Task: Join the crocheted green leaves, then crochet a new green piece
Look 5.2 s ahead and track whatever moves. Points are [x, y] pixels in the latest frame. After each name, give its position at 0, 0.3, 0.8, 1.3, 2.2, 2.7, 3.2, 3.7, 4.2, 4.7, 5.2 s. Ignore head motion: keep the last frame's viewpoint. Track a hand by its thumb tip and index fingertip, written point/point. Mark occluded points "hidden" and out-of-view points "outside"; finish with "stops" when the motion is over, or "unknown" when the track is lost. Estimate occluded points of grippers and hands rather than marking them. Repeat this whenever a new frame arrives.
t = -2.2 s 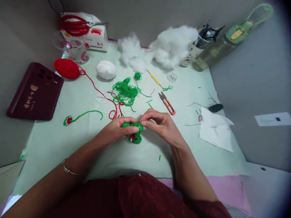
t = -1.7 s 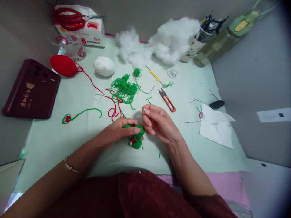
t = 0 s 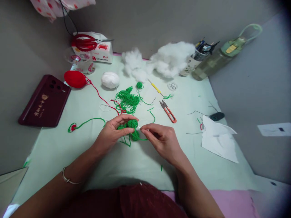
green crocheted cluster: [130, 129] [131, 130] [131, 130] [128, 127] [136, 143] [134, 150] [132, 147] [129, 139] [131, 134] [133, 135] [133, 135]
metal yarn needle: [139, 128] [139, 129] [139, 128] [142, 127] [149, 124] [161, 116] [168, 117] [163, 114] [155, 112] [143, 128] [152, 119]
left hand: [136, 129]/[136, 120] [137, 131]/[136, 121] [138, 132]/[134, 123] [135, 127]/[129, 119] [141, 137]/[140, 135] [143, 141]/[141, 141] [140, 138]/[143, 139] [136, 130]/[140, 121] [136, 131]/[137, 116] [137, 132]/[139, 117] [137, 133]/[139, 117]
right hand: [142, 131]/[140, 134] [140, 129]/[140, 134] [140, 128]/[141, 133] [143, 127]/[145, 131] [149, 120]/[151, 123] [160, 114]/[162, 119] [176, 105]/[178, 111] [166, 112]/[165, 110] [162, 115]/[157, 119] [144, 128]/[145, 133] [153, 121]/[154, 126]

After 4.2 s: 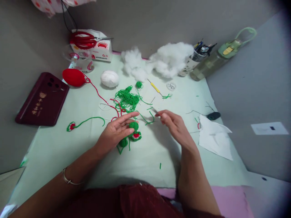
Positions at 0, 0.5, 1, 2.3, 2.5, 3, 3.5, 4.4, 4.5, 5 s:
green crocheted cluster: [131, 133] [133, 134] [133, 134] [139, 133] stops
metal yarn needle: [155, 111] [142, 127] [152, 118] [157, 115] [158, 112] [140, 129] [144, 126] [140, 124] stops
left hand: [136, 129]/[137, 115] [137, 131]/[139, 116] [137, 131]/[139, 116] [103, 118]/[105, 117] [97, 119]/[96, 121] [130, 130]/[129, 134] [141, 127]/[142, 137] [136, 126]/[146, 116] stops
right hand: [161, 114]/[157, 119] [144, 127]/[145, 132] [153, 120]/[153, 125] [161, 115]/[159, 116] [161, 114]/[159, 113] [143, 129]/[144, 133] [145, 125]/[146, 130] [141, 124]/[137, 128] stops

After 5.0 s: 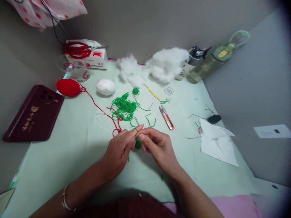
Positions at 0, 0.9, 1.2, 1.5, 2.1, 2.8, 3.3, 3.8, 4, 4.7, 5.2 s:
left hand: [133, 139]/[144, 127] [134, 140]/[144, 127] [135, 138]/[144, 126] [135, 139]/[144, 125] [136, 139]/[144, 125] [134, 139]/[142, 126] [135, 140]/[143, 125] [135, 137]/[143, 127] [135, 136]/[143, 135] [134, 138]/[143, 127] [134, 138]/[143, 127]

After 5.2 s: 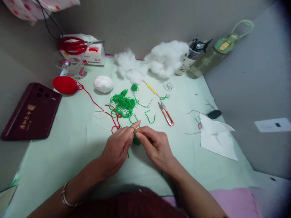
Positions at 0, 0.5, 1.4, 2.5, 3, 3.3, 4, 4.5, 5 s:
green crocheted cluster: [136, 140] [136, 140] [136, 140] [136, 140] [136, 140] [136, 140] [136, 140] [130, 147] [112, 148]
small red, white and green crocheted piece with yarn tail: hidden hidden hidden hidden hidden [131, 128] [139, 146] [147, 167] [151, 136]
metal yarn needle: [135, 131] [135, 132] [136, 130] [130, 130] [132, 131] [139, 129] [149, 139] [162, 135] [171, 102]
left hand: [133, 135]/[142, 123] [131, 134]/[142, 121] [128, 134]/[141, 123] [127, 129]/[126, 133] [124, 131]/[120, 133] [119, 132]/[115, 132] [141, 150]/[142, 130] [130, 148]/[128, 148] [118, 121]/[115, 132]
right hand: [138, 134]/[134, 137] [137, 134]/[134, 138] [137, 132]/[136, 138] [133, 136]/[131, 138] [137, 132]/[134, 133] [141, 132]/[139, 135] [150, 144]/[153, 142] [163, 141]/[163, 138] [176, 111]/[170, 113]

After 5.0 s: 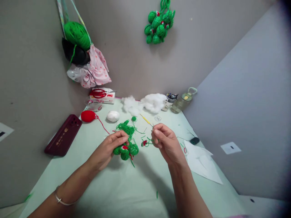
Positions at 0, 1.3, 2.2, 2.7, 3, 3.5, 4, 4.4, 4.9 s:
green crocheted cluster: [126, 150] [134, 126] [134, 125] [132, 124] [132, 124] [132, 125] [131, 126] [133, 128] [130, 133]
small red, white and green crocheted piece with yarn tail: [145, 143] [141, 138] [143, 121] [138, 120] [139, 121] [138, 121] [138, 126] [139, 129] [134, 132]
metal yarn needle: [152, 127] [148, 119] [149, 118] [138, 122] [138, 123] [137, 123] [134, 126] [134, 128] [135, 124]
left hand: [129, 137]/[126, 144] [135, 120]/[138, 119] [134, 122]/[132, 127] [134, 123]/[133, 127] [134, 123]/[133, 128] [133, 123]/[132, 128] [132, 122]/[129, 127] [136, 127]/[132, 130] [135, 125]/[133, 129]
right hand: [153, 130]/[153, 132] [148, 119]/[150, 126] [151, 116]/[152, 118] [140, 121]/[141, 122] [140, 122]/[140, 122] [139, 122]/[139, 123] [135, 127]/[134, 125] [145, 120]/[138, 115] [137, 125]/[132, 123]

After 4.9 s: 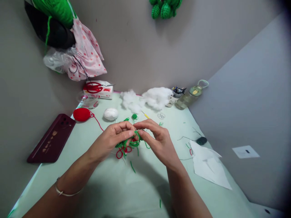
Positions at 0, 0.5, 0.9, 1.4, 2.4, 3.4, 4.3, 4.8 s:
green crocheted cluster: [130, 140] [133, 142] [134, 145] [136, 142] [134, 138] [135, 142] [134, 140] [134, 140]
small red, white and green crocheted piece with yarn tail: [135, 141] [136, 146] [137, 150] [143, 147] [135, 129] stops
metal yarn needle: [136, 130] [138, 133] [156, 120] [159, 121] [145, 129] [139, 129] stops
left hand: [135, 131]/[134, 135] [138, 134]/[135, 136] [140, 137]/[136, 141] [141, 143]/[142, 133] [135, 128]/[140, 124] [137, 130]/[138, 128] [139, 129]/[137, 126] [138, 128]/[137, 125]
right hand: [139, 131]/[132, 129] [138, 133]/[139, 137] [154, 119]/[154, 123] [158, 120]/[159, 120] [147, 128]/[146, 121] [141, 129]/[138, 131] [144, 128]/[141, 128] [147, 130]/[140, 129]

